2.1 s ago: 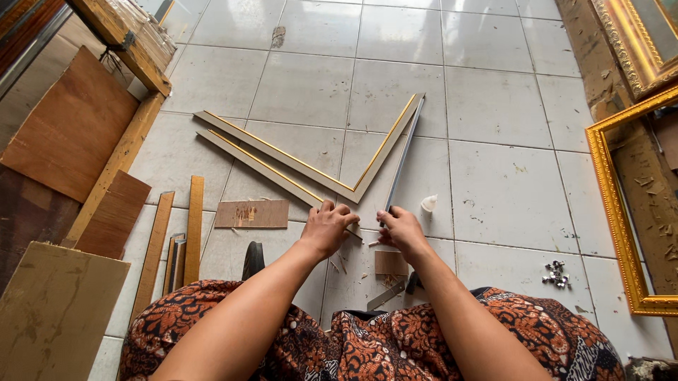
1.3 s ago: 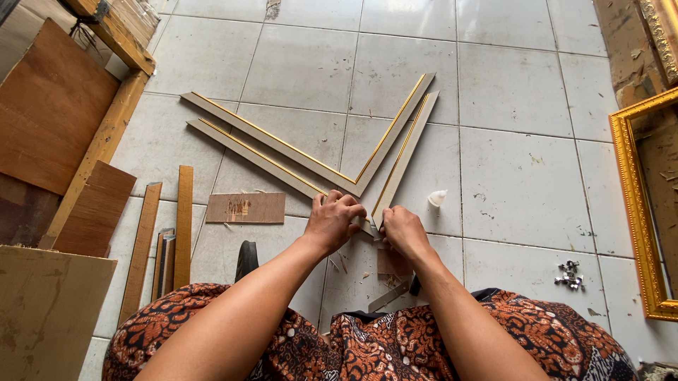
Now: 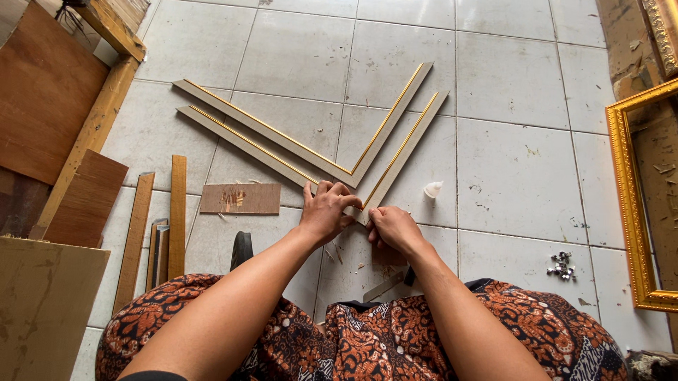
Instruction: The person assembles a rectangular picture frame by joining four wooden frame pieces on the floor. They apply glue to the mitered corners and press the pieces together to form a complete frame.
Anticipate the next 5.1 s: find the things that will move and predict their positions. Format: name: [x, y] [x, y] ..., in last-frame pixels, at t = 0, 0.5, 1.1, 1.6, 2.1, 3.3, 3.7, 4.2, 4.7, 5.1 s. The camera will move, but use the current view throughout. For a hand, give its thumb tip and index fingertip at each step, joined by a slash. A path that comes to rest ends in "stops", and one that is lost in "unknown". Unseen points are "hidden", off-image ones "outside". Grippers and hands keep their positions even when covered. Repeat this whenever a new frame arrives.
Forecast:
small white glue bottle: [432, 190] [432, 190] [432, 190] [432, 190] [432, 190] [432, 190] [411, 203] [381, 235] stops
left hand: [352, 221]/[357, 210] [352, 221]/[357, 208] [353, 219]/[355, 208] [353, 218]/[357, 208] [352, 219]/[360, 209] [356, 206]/[368, 219] [358, 206]/[370, 221] [357, 214]/[370, 220] stops
right hand: [369, 213]/[366, 230] [369, 212]/[365, 230] [368, 212]/[366, 230] [367, 210]/[367, 230] [366, 211]/[367, 228] [434, 205]/[466, 189] [403, 206]/[405, 203] [380, 242]/[382, 237] stops

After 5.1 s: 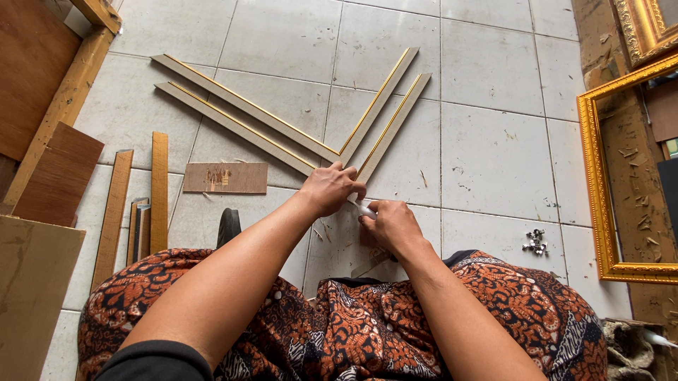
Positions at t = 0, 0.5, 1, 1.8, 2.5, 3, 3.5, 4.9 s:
long grey frame piece with gold trim: [250, 137] [250, 136] [249, 136] [250, 137] [251, 137] [255, 143] [265, 113] [306, 55]
short grey frame piece with gold trim: [393, 133] [393, 133] [392, 133] [393, 132] [391, 133] [397, 143] [425, 122] [446, 265]
small white glue bottle: [367, 212] [416, 180] stops
left hand: [343, 196]/[357, 199] [344, 194]/[356, 199] [343, 194]/[356, 199] [347, 199]/[356, 201] [344, 198]/[342, 182] [326, 170]/[300, 167] [329, 183]/[312, 162] [346, 187]/[354, 135]
right hand: [365, 219]/[367, 216] [406, 185]/[410, 172] [362, 195]/[380, 191] [364, 199]/[376, 196] [387, 177]/[371, 190] [367, 173]/[365, 179] [373, 174]/[371, 175] [353, 186]/[356, 165]

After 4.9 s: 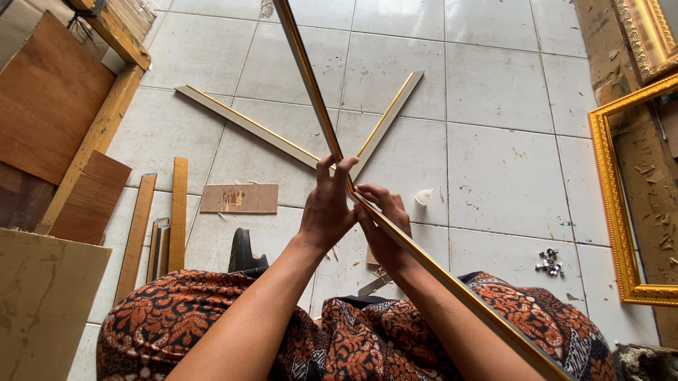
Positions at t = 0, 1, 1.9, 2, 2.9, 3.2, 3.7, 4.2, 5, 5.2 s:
long grey frame piece with gold trim: [311, 87] [348, 90] [362, 90] [364, 91] [362, 89] [361, 90] [361, 88] [356, 87] [257, 97] [260, 94]
short grey frame piece with gold trim: [450, 286] [408, 291] [399, 293] [400, 293] [398, 292] [399, 293] [399, 292] [400, 291] [319, 286] [321, 284]
small white glue bottle: [423, 199] [378, 201] [377, 205] [377, 205] [376, 203] [377, 202] [376, 203] [389, 195] stops
left hand: [351, 207]/[358, 158] [343, 209]/[359, 177] [347, 206]/[364, 179] [347, 206]/[363, 180] [348, 207]/[364, 180] [348, 207]/[363, 179] [348, 207]/[363, 180] [347, 206]/[360, 179] [366, 211]/[346, 184] [368, 212]/[349, 183]
right hand: [357, 207]/[359, 187] [373, 210]/[369, 203] [370, 212]/[368, 202] [370, 212]/[368, 201] [369, 211]/[367, 202] [369, 211]/[367, 202] [368, 210]/[367, 204] [383, 203]/[379, 192] stops

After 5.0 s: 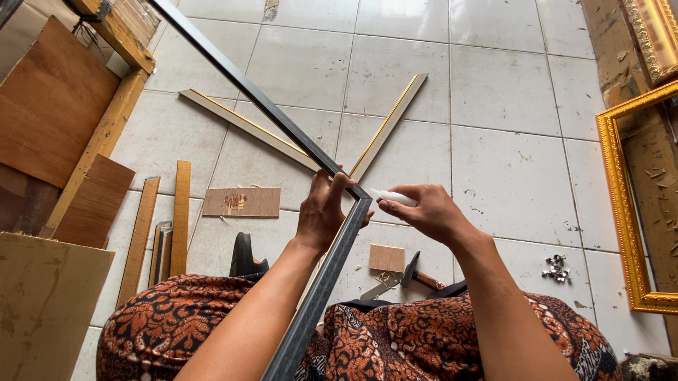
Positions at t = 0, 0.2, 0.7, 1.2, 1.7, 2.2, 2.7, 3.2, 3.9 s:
long grey frame piece with gold trim: [260, 101] [262, 98] [265, 97] [262, 96] [257, 96] [253, 99] [269, 119] [242, 103] [285, 140]
short grey frame piece with gold trim: [321, 291] [323, 289] [323, 290] [323, 290] [323, 289] [324, 290] [331, 289] [390, 281] [441, 105]
small white glue bottle: [395, 198] [396, 199] [394, 203] [394, 202] [397, 201] [438, 187] stops
left hand: [369, 216]/[349, 188] [371, 217]/[352, 187] [374, 218]/[355, 185] [377, 217]/[353, 183] [379, 216]/[353, 183] [378, 217]/[353, 182] [385, 216]/[367, 180] [356, 210]/[341, 186] [325, 155]/[323, 154]
right hand: [383, 204]/[382, 199] [384, 205]/[383, 202] [381, 209]/[380, 210] [383, 208]/[382, 209] [384, 207]/[384, 207] [430, 191]/[434, 180] [387, 177]/[389, 184] [352, 224]/[364, 182] [386, 192]/[388, 166]

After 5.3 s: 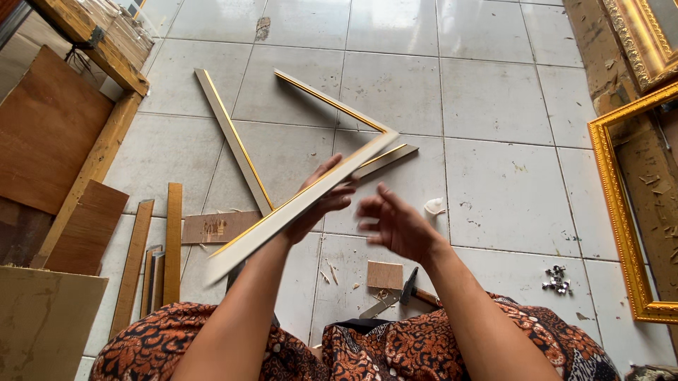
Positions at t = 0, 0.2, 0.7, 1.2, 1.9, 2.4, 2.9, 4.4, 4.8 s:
long grey frame piece with gold trim: [307, 203] [347, 168] [380, 147] [386, 135] [393, 154] [391, 158] stops
short grey frame piece with gold trim: [334, 103] [316, 75] [322, 61] [331, 52] [347, 58] stops
L-shaped grey and gold frame half: [257, 194] [257, 194] [251, 195] [239, 180] [211, 181] [210, 175] [204, 177] stops
scuffed rectangular plywood scrap: [219, 228] [219, 228] [219, 228] [192, 231] [173, 224] stops
long golden moulding strip: [173, 242] [173, 242] [173, 242] [148, 250] stops
left hand: [351, 204]/[340, 160] [351, 198]/[345, 162] [309, 222]/[314, 194] [283, 213]/[298, 198] [339, 239]/[342, 226] [350, 252]/[348, 236] stops
right hand: [383, 186]/[358, 204] [342, 230]/[318, 244] [377, 196]/[372, 197] [385, 199]/[388, 190] [378, 222]/[383, 219] [368, 227]/[373, 229] [363, 231]/[366, 238] [364, 230]/[368, 243] [364, 227]/[370, 242]

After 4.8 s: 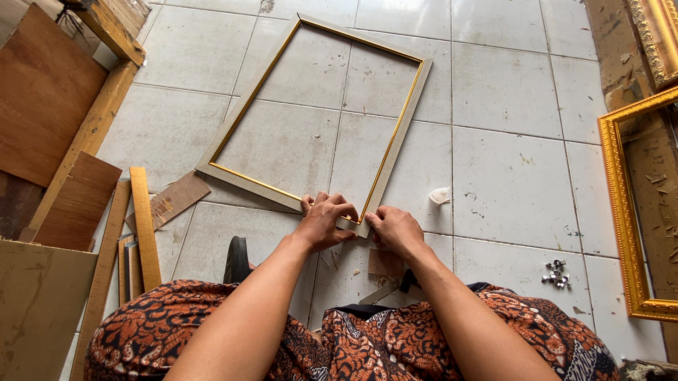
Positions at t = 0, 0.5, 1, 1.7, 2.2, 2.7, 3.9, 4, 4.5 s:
small white glue bottle: [439, 196] [439, 196] [439, 196] [379, 238] [378, 238] [377, 238] [418, 203] stops
left hand: [355, 238]/[354, 222] [356, 238]/[362, 215] [359, 234]/[370, 225] [356, 230]/[367, 228] stops
right hand: [368, 214]/[373, 230] [368, 219]/[367, 233] [408, 217]/[410, 216] [380, 247]/[381, 240] [377, 246]/[382, 242] [376, 246]/[382, 242] [370, 231]/[381, 227] [360, 236]/[367, 238] [363, 233]/[366, 240]

